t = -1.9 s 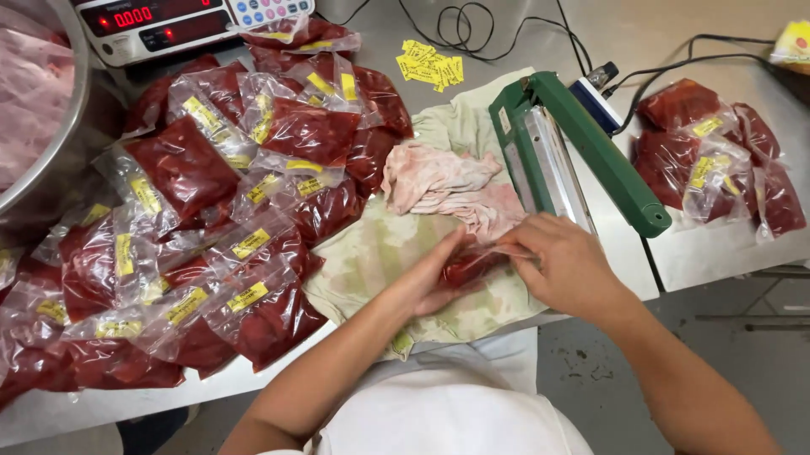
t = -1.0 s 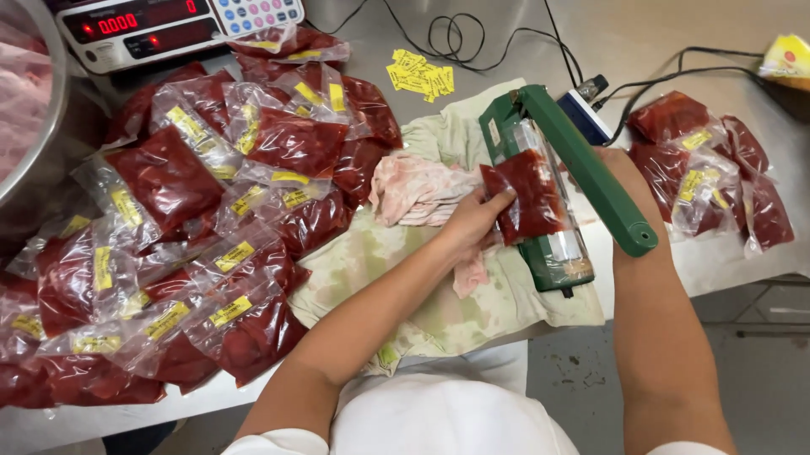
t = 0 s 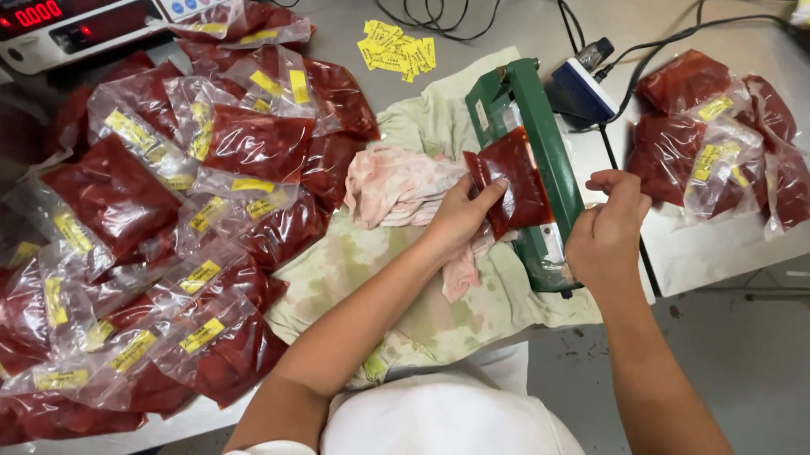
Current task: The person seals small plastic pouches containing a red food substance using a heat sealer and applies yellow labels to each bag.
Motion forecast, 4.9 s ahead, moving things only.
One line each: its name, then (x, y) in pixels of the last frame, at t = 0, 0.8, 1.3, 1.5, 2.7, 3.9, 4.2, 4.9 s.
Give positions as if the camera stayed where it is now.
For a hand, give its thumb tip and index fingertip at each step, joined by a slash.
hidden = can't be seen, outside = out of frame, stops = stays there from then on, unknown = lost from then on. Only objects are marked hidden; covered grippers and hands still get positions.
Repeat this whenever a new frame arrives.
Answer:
clear pouch of red food: (511, 185) (513, 183) (452, 216) (402, 254) (350, 270) stops
pink stained rag: (402, 190) (402, 190) (402, 190) (402, 190) (640, 325) (436, 293) (429, 268) (417, 307)
green heat sealer arm: (549, 154) (552, 153) (578, 175) stops
left hand: (514, 179)/(506, 182) (523, 171)/(508, 171) (438, 198)/(442, 183) (393, 239)/(392, 220) (559, 411)/(567, 325) (393, 352)/(395, 320) (394, 353)/(393, 320) (359, 360)/(371, 330)
right hand: (602, 214)/(594, 183) (605, 211)/(596, 189) (499, 203)/(521, 176) (451, 232)/(447, 241) (688, 246)/(673, 229) (417, 311)/(390, 283) (410, 285)/(391, 248) (414, 342)/(380, 320)

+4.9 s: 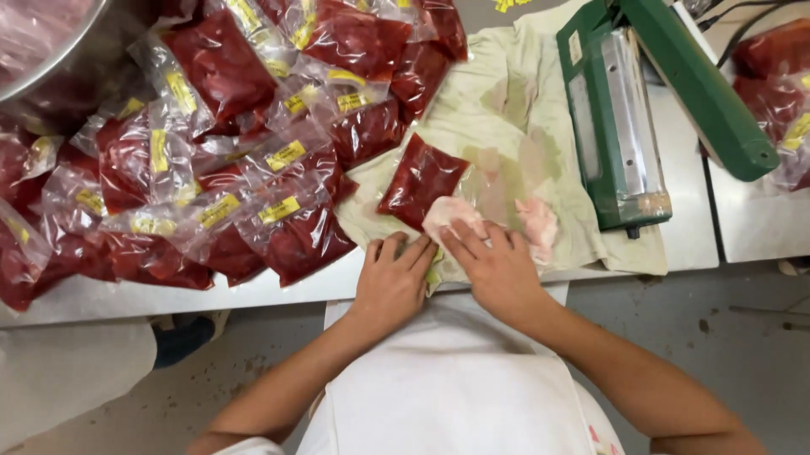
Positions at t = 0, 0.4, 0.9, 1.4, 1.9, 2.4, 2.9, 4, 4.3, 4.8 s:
pink stained rag: (487, 224) (487, 230) (497, 221) (535, 171) (520, 195) (529, 232) (518, 232) (514, 257) (511, 254) (514, 223)
left hand: (420, 269)/(436, 243) (416, 263)/(423, 259) (428, 266)/(443, 249) (456, 254)/(450, 242) (452, 219)/(449, 221) (451, 226)/(446, 226) (434, 204)/(426, 209) (435, 224)/(429, 225) (416, 264)/(432, 238) (420, 259)/(433, 239)
right hand: (475, 261)/(446, 235) (468, 267)/(438, 243) (468, 250)/(449, 218) (528, 207)/(524, 180) (512, 207)/(519, 187) (479, 239)/(469, 218) (460, 243)/(447, 215) (483, 240)/(453, 233) (482, 240)/(450, 241) (476, 223)/(450, 211)

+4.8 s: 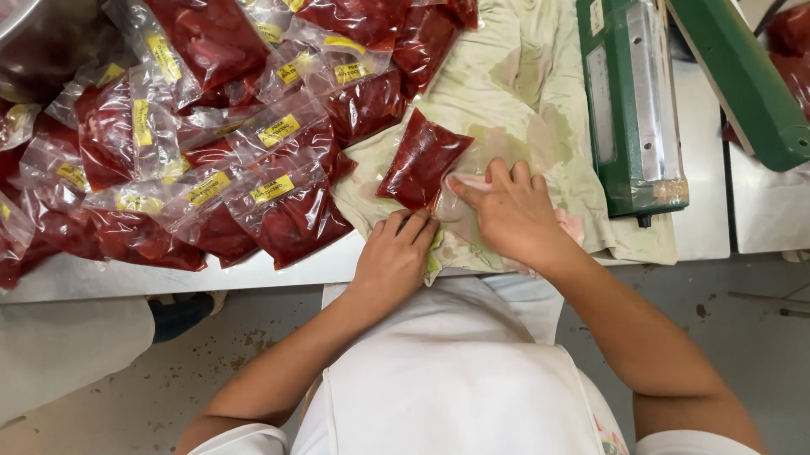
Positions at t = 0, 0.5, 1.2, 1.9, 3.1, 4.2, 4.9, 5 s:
clear pouch of red food: (425, 162) (426, 161) (444, 151) (624, 114) (611, 97) (463, 162) (417, 168) (417, 168)
pink stained rag: (521, 209) (529, 203) (544, 150) stops
green heat sealer arm: (740, 68) (740, 68) (740, 68) (740, 68) (675, 56) (714, 42) stops
left hand: (420, 242)/(435, 222) (420, 241)/(433, 221) (486, 212)/(478, 198) (612, 125)/(605, 93) (603, 89)/(589, 91) (469, 152)/(456, 135) (449, 222)/(451, 216) (437, 223)/(447, 214)
right hand: (480, 206)/(453, 192) (479, 189)/(487, 155) (467, 163)/(466, 168) (693, 121)/(694, 131) (714, 131)/(711, 109) (590, 25)/(576, 16) outside outside

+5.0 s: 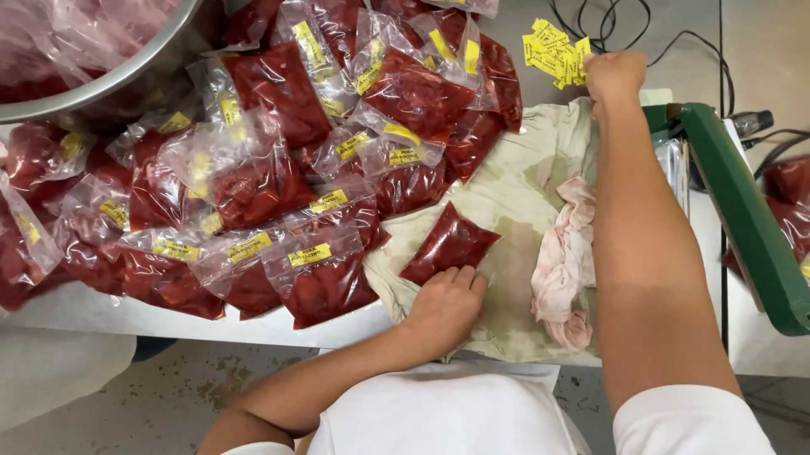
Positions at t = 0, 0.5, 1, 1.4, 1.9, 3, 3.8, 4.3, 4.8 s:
clear pouch of red food: (451, 248) (451, 248) (456, 246) (456, 248) (455, 247) (458, 248) (457, 251) (593, 303) (631, 212)
small yellow label: (589, 61) (557, 160) (524, 302) (495, 284) (483, 284) (488, 270) (478, 235) (639, 304) (678, 211)
left hand: (459, 298)/(471, 292) (486, 318)/(473, 293) (466, 296)/(462, 294) (472, 288)/(463, 293) (470, 292)/(462, 294) (470, 323)/(469, 313) (378, 255)/(369, 215) (580, 302)/(585, 278) (632, 218)/(623, 188)
right hand: (587, 61)/(596, 64) (574, 165)/(566, 163) (543, 305)/(537, 287) (495, 295)/(490, 294) (490, 281)/(497, 264) (479, 283)/(479, 287) (485, 254)/(486, 261) (649, 328)/(648, 341) (780, 208)/(801, 176)

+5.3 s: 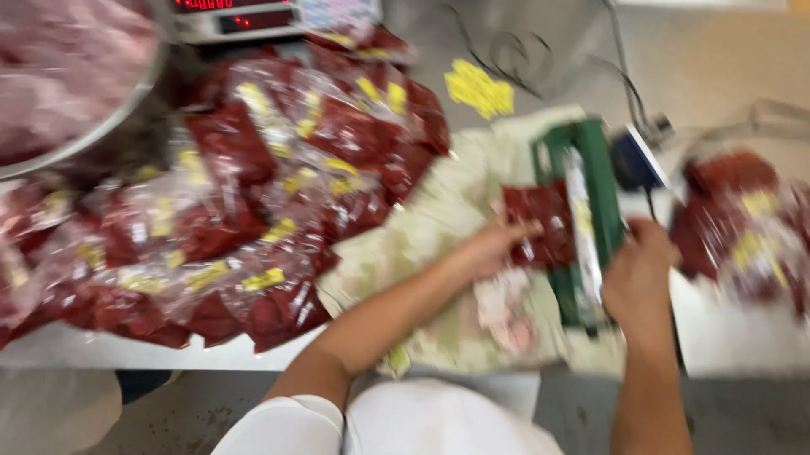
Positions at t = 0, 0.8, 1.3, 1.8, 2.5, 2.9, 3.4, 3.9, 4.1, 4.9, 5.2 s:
clear pouch of red food: (542, 225) (545, 221) (544, 205) (472, 259) (453, 278) (472, 298) (401, 251) (377, 222) stops
clear pouch of red food: (210, 217) (210, 217) (210, 217) (210, 217) (210, 217) (210, 217) (210, 217) (212, 210) (226, 221) (437, 290) (442, 281)
small yellow label: (583, 217) (583, 211) (579, 208) (504, 287) (486, 307) (487, 300) hidden hidden hidden (364, 201) (364, 201)
green heat sealer arm: (602, 209) (610, 207) (636, 199) stops
left hand: (541, 228)/(541, 212) (544, 218)/(543, 207) (545, 203)/(541, 193) (459, 253)/(462, 242) (443, 268)/(452, 262) (360, 331)/(373, 304) (255, 313)/(260, 279) (186, 188)/(184, 185) (196, 215)/(195, 213) (407, 328)/(408, 275) (416, 286)/(412, 285)
right hand: (632, 242)/(626, 225) (639, 235)/(635, 220) (707, 200)/(713, 171) (520, 264)/(518, 275) (484, 278)/(482, 276) (484, 281)/(486, 291) (414, 213)/(403, 215) (305, 224)/(291, 194) (239, 207)/(248, 165) (486, 265)/(470, 269) (467, 271)/(477, 257)

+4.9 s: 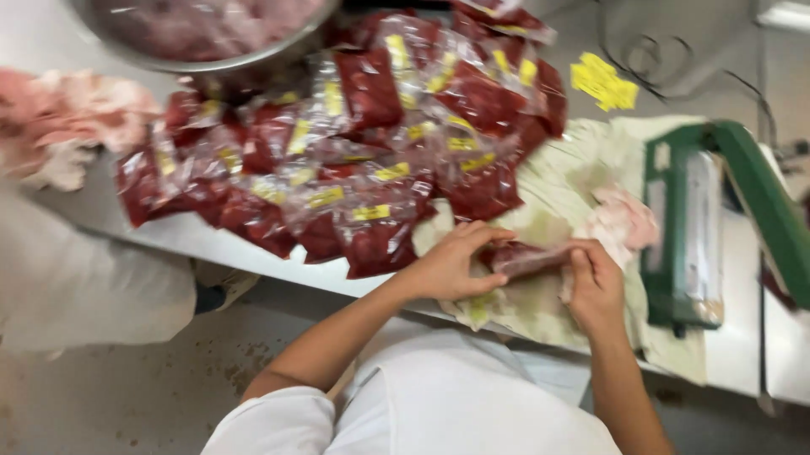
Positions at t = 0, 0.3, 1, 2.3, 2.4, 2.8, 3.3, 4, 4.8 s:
clear pouch of red food: (529, 259) (533, 253) (540, 251) (538, 249) (552, 250) (646, 298) (668, 223) (669, 223) (660, 219)
left hand: (504, 282)/(514, 235) (513, 250)/(508, 249) (517, 238)/(518, 239) (519, 242)/(498, 188) (520, 234)/(524, 198) (641, 279)/(640, 263) (693, 208)/(637, 197) (721, 216)/(638, 191) (667, 215)/(649, 204)
right hand: (581, 247)/(564, 247) (562, 248)/(576, 236) (582, 243)/(581, 244) (568, 251)/(571, 251) (598, 258)/(597, 258) (733, 299)/(726, 312) (749, 221)/(743, 217) (747, 213)/(747, 220) (744, 233)/(742, 232)

